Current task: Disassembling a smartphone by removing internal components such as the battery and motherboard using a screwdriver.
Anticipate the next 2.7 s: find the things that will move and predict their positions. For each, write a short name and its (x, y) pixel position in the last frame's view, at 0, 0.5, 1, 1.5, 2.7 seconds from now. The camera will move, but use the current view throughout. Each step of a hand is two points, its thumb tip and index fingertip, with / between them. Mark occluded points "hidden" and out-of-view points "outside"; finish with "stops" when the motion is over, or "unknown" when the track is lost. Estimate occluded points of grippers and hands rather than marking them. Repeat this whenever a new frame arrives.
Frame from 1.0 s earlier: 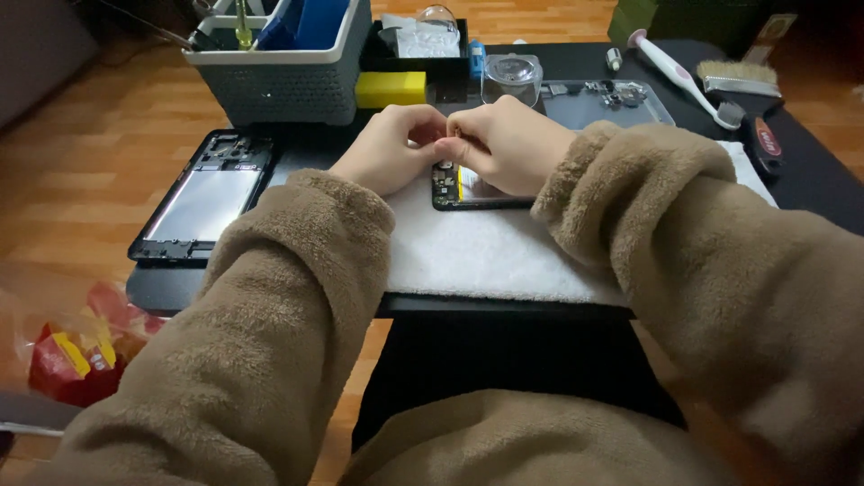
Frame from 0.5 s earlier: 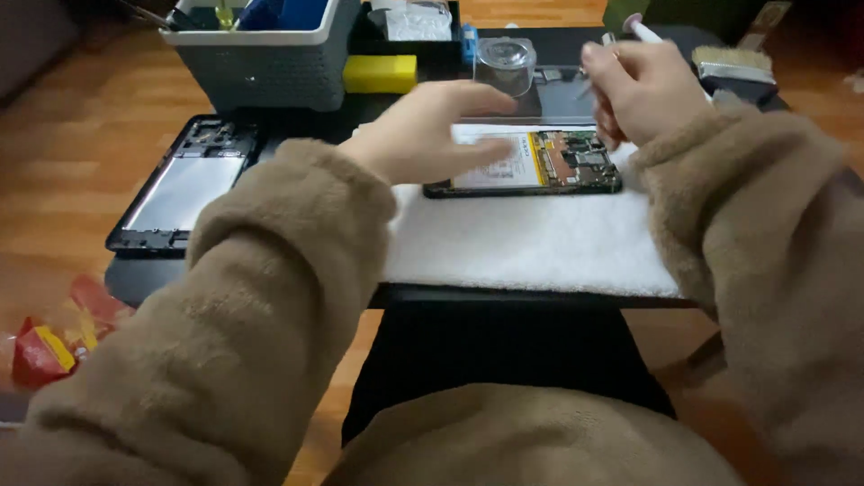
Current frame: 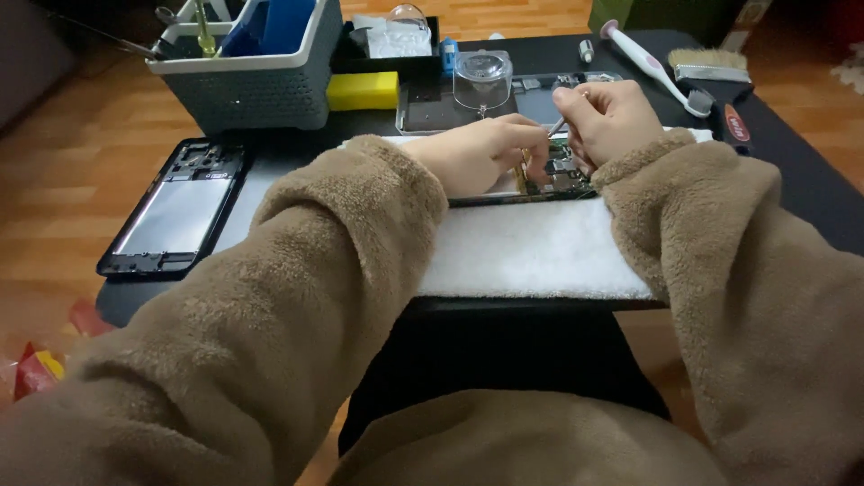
yellow translucent screwdriver: (205, 34) (205, 34) outside (598, 50) (623, 90)
thin metal pry tool: (562, 121) (699, 117) hidden hidden hidden
left hand: (507, 157)/(532, 181) (213, 6)/outside outside (527, 46)/(527, 42) (492, 152)/(503, 153)
right hand: (555, 89)/(576, 138) (661, 130)/(673, 145) (610, 138)/(604, 144) (579, 16)/(532, 20) (552, 109)/(572, 145)

